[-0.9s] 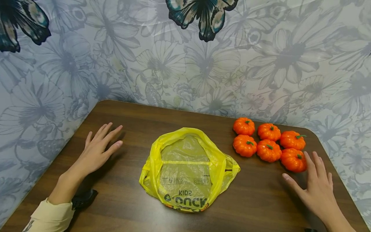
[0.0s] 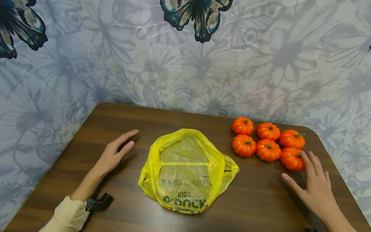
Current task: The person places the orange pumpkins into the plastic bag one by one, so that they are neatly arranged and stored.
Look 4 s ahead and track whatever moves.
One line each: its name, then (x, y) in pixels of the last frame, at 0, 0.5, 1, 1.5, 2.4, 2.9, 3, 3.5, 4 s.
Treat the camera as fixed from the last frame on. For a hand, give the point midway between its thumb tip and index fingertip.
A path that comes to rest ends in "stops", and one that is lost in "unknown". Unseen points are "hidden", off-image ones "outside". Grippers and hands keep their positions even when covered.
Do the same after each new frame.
small orange pumpkin: (293, 159) (293, 159) (293, 159) (293, 159) (294, 161) (298, 163) (299, 162) (297, 150) (289, 147)
left hand: (133, 138) (147, 139) (154, 141) (157, 146) stops

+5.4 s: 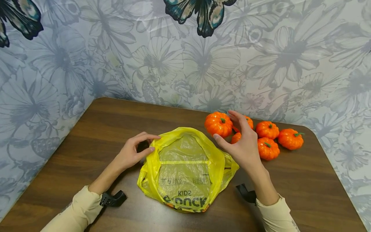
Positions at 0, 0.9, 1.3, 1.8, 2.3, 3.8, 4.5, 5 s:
small orange pumpkin: (219, 125) (181, 136) (172, 146) (169, 153) stops
right hand: (222, 123) (182, 135) (172, 147) (169, 152) (176, 152) (202, 143) (242, 137) (255, 138)

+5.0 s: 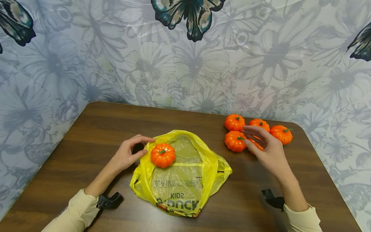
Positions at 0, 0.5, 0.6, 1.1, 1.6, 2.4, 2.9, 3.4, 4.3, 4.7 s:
small orange pumpkin: (255, 145) (255, 145) (255, 145) (258, 149) (257, 149) (259, 143) (250, 138) (231, 137) (200, 153) (186, 166)
right hand: (245, 136) (268, 138) (267, 139) (260, 145) (257, 149) (258, 144) (248, 138) (230, 138) (197, 154) (182, 167)

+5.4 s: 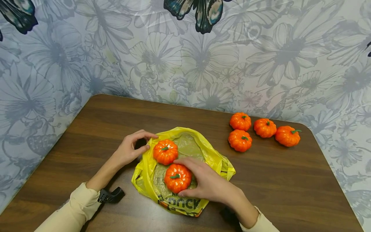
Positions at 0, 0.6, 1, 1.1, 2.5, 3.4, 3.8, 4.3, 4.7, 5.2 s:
small orange pumpkin: (178, 179) (172, 178) (166, 180) stops
right hand: (175, 179) (182, 175) (176, 180) (175, 181) (224, 138) (242, 134) (241, 138) (237, 143) (238, 140) (234, 138)

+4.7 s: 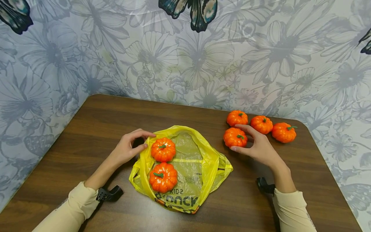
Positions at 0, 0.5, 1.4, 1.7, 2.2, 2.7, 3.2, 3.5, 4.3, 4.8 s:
small orange pumpkin: (235, 139) (231, 136) (198, 137) (188, 144) (187, 145) (187, 143) (185, 138) stops
right hand: (234, 137) (231, 136) (196, 137) (187, 144) (184, 145) (185, 143) (191, 138) (191, 137) (213, 125) (244, 118)

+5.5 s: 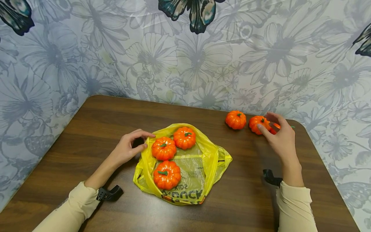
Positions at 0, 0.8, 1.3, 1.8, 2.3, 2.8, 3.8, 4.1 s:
small orange pumpkin: (278, 129) (278, 129) (281, 133) (280, 133) (284, 131) (271, 122) (230, 128) (223, 136)
right hand: (264, 119) (299, 125) (291, 131) (287, 133) (291, 130) (277, 122) (234, 129) (224, 136)

